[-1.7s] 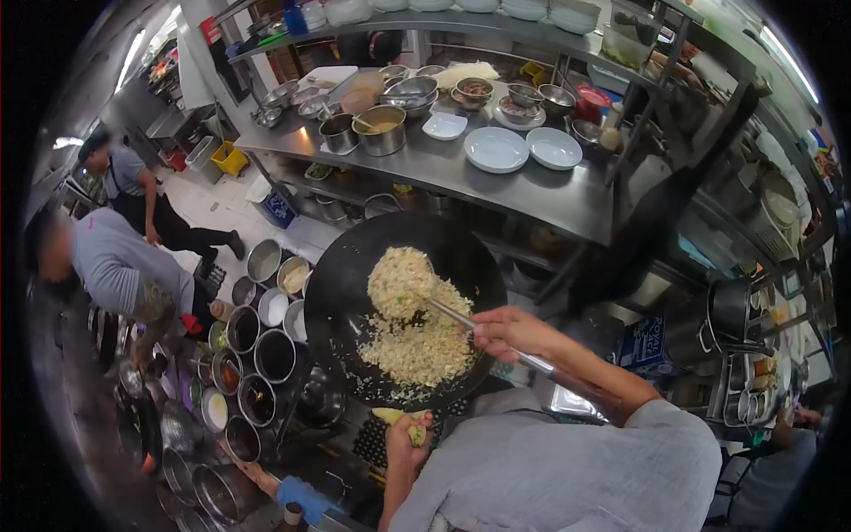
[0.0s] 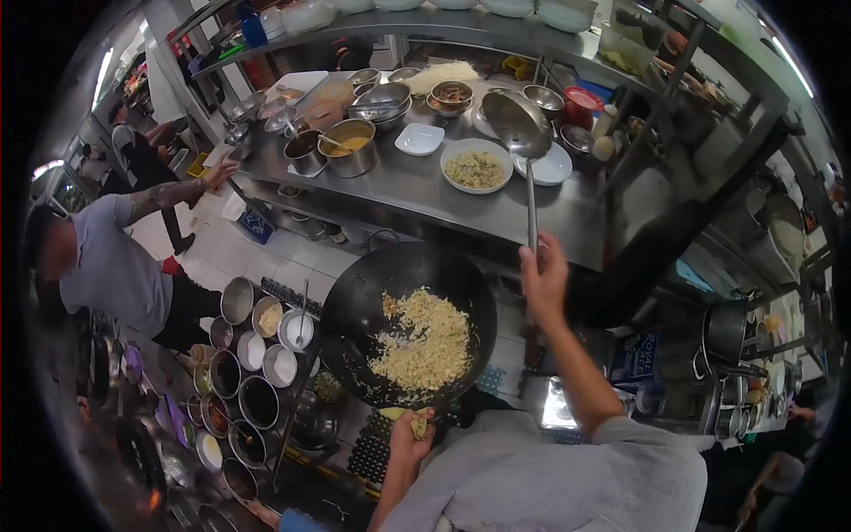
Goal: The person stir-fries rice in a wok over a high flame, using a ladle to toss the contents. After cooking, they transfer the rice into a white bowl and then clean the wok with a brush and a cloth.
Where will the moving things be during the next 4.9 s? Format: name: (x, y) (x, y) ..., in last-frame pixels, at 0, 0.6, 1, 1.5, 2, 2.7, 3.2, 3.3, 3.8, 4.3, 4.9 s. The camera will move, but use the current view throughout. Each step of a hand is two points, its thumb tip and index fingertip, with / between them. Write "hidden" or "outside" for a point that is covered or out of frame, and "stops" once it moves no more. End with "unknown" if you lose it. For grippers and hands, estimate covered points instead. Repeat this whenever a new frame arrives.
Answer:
large black wok: (408, 323) (422, 348) (417, 351) (407, 336) (432, 393) (375, 261) (370, 275) (370, 274) (369, 277) (399, 301) (436, 357)
long-handled steel ladle: (531, 199) (484, 394) (472, 385) (577, 356) (504, 447) (466, 206) (451, 168) (451, 167) (450, 157) (493, 195) (498, 401)
yellow cloth: (410, 419) (427, 419) (417, 434) (410, 455) (411, 471) (373, 378) (380, 383) (382, 383) (381, 384) (396, 404) (429, 418)
left hand: (415, 416)/(417, 411) (433, 411)/(435, 409) (425, 436)/(431, 429) (422, 453)/(426, 446) (421, 470)/(425, 466) (385, 374)/(387, 367) (390, 379)/(391, 370) (392, 380)/(392, 370) (391, 381)/(391, 371) (403, 401)/(407, 397) (434, 407)/(441, 408)
right hand: (529, 245)/(525, 240) (500, 416)/(505, 424) (496, 423)/(490, 409) (584, 383)/(573, 350) (499, 443)/(488, 437) (473, 207)/(455, 199) (445, 161)/(444, 153) (445, 163)/(446, 154) (445, 153)/(446, 137) (489, 213)/(483, 205) (508, 418)/(513, 426)

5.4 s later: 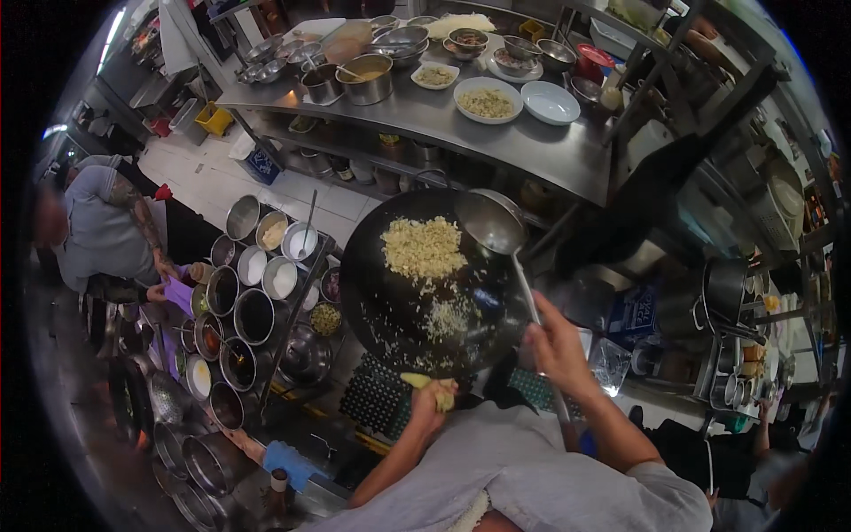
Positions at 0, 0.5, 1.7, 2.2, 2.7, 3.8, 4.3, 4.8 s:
large black wok: (436, 283) (435, 229) (373, 171) (362, 132) (396, 85) (359, 46) (351, 38) (349, 45)
long-handled steel ladle: (528, 295) (611, 267) (503, 106) (501, 120) (439, 99) (470, 80) (466, 73) (474, 69)
yellow cloth: (429, 388) (425, 368) (376, 279) (373, 224) (386, 164) (363, 110) (356, 98) (356, 110)
left hand: (440, 374)/(445, 368) (439, 360)/(441, 354) (389, 275)/(390, 266) (385, 218)/(385, 210) (397, 161)/(398, 154) (371, 104)/(372, 102) (366, 92)/(360, 89) (366, 104)/(363, 100)
right hand: (533, 321)/(526, 304) (603, 278)/(590, 259) (510, 125)/(509, 103) (511, 147)/(509, 122) (464, 116)/(455, 97) (478, 88)/(471, 76) (480, 80)/(474, 71) (490, 82)/(487, 72)

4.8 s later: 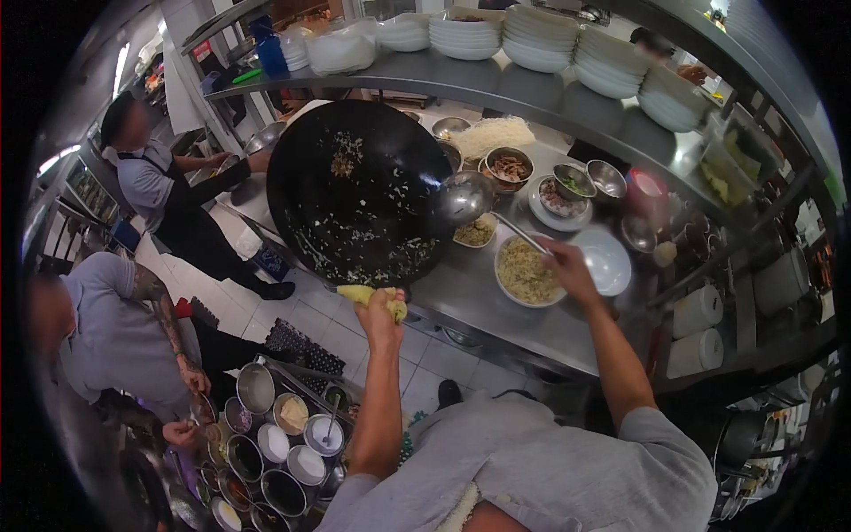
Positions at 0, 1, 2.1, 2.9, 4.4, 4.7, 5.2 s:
large black wok: (360, 194) outside outside stops
long-handled steel ladle: (523, 235) (430, 492) outside outside outside outside outside
yellow cloth: (374, 299) outside outside outside outside outside outside
left hand: (386, 293)/(382, 282) outside outside outside outside outside outside
right hand: (540, 258)/(538, 240) (461, 493)/(466, 487) outside outside outside outside outside

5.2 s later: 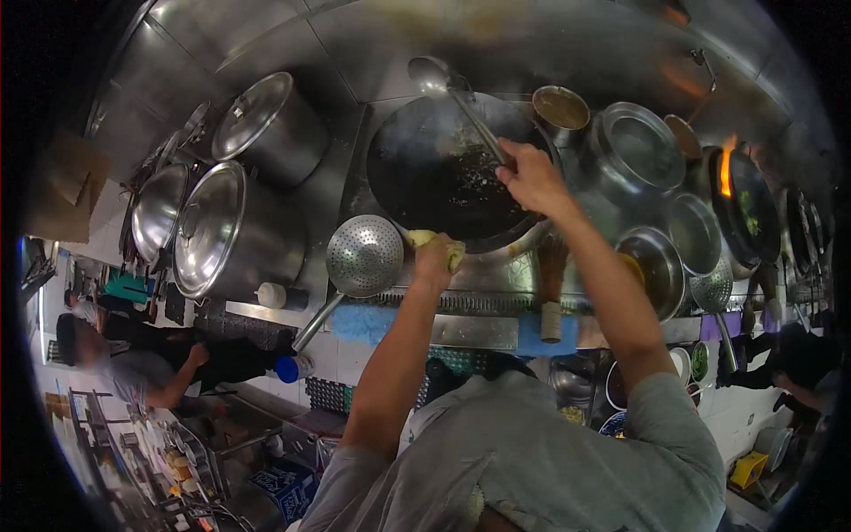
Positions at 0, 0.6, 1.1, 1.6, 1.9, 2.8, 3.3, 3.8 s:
large black wok: (460, 168) (412, 162) (450, 188) (452, 168) (463, 170) stops
long-handled steel ladle: (481, 130) (524, 200) (535, 259) (664, 175) (663, 191) (643, 162) (661, 184) (562, 203)
yellow cloth: (437, 246) (334, 235) (342, 280) (415, 242) (439, 248) (398, 318) (391, 321) (391, 321)
left hand: (447, 233)/(448, 234) (346, 237)/(343, 235) (352, 280)/(342, 261) (423, 237)/(427, 244) (445, 240)/(447, 248) (403, 332)/(392, 317) (343, 317)/(359, 308) (256, 491)/(361, 454)
right hand: (505, 169)/(504, 138) (562, 272)/(565, 232) (557, 362)/(569, 323) (656, 219)/(663, 205) (678, 203)/(676, 206) (647, 226)/(654, 200) (687, 207)/(681, 209) (632, 262)/(612, 241)

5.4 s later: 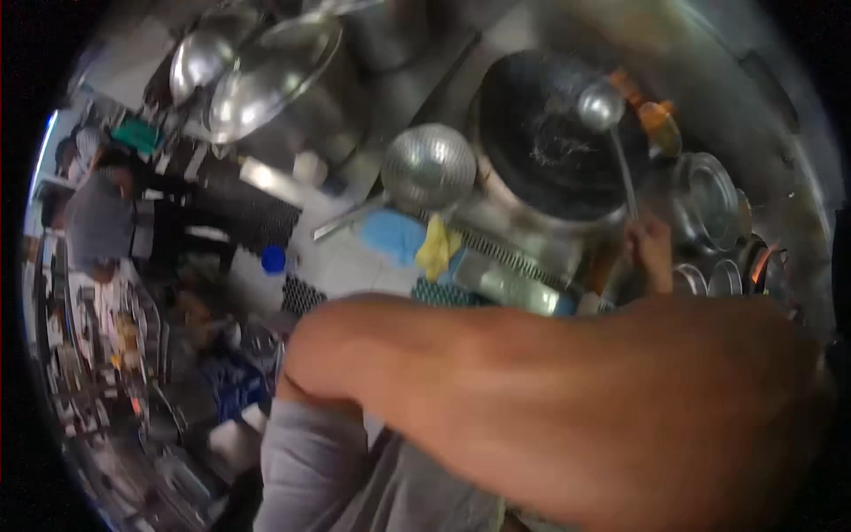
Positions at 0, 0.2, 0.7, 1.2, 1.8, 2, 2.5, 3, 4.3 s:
long-handled steel ladle: (621, 166) (582, 168) (585, 194) (563, 193) (594, 165) (594, 174) (608, 151) (608, 177) (652, 256)
bamboo wok brush: (589, 281) (589, 281) (589, 281) (589, 281) (589, 281) (589, 281) (589, 281) hidden (631, 286)
left hand: (654, 269)/(644, 256) (485, 459)/(525, 447) outside outside outside unknown
right hand: (614, 257)/(613, 241) (601, 216)/(608, 198) (582, 225)/(593, 213) (578, 237)/(580, 222) (592, 220)/(597, 202) (595, 221)/(603, 203) (607, 218)/(616, 196) (594, 212)/(605, 206) (630, 309)/(624, 300)

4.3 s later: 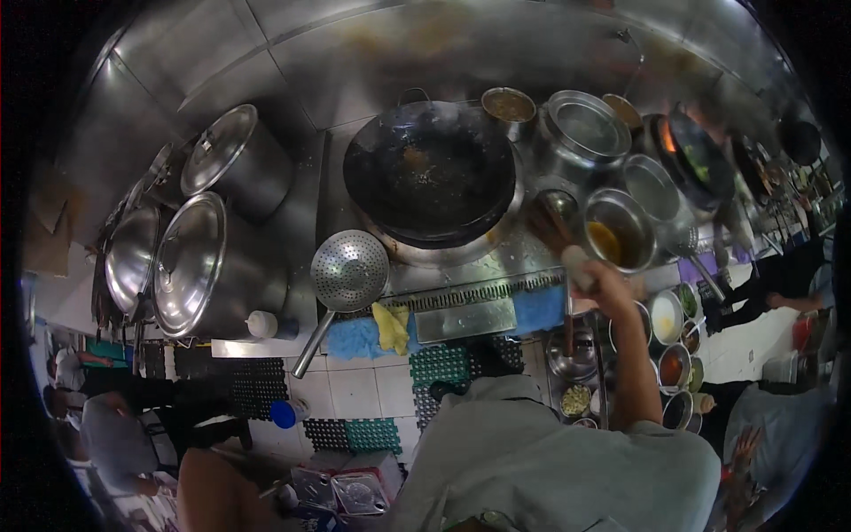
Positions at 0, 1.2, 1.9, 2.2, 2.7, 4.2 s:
bamboo wok brush: (564, 246) (388, 138) (384, 110) (389, 120) (388, 171) (387, 249)
left hand: outside outside/(322, 516) (378, 404)/(387, 402) (429, 438)/(431, 441) (436, 392)/(434, 395) (473, 234)/(467, 238)
right hand: (577, 263)/(571, 261) (428, 175)/(431, 170) (413, 163)/(418, 143) (422, 174)/(424, 165) (414, 152)/(423, 150) (457, 202)/(452, 192)

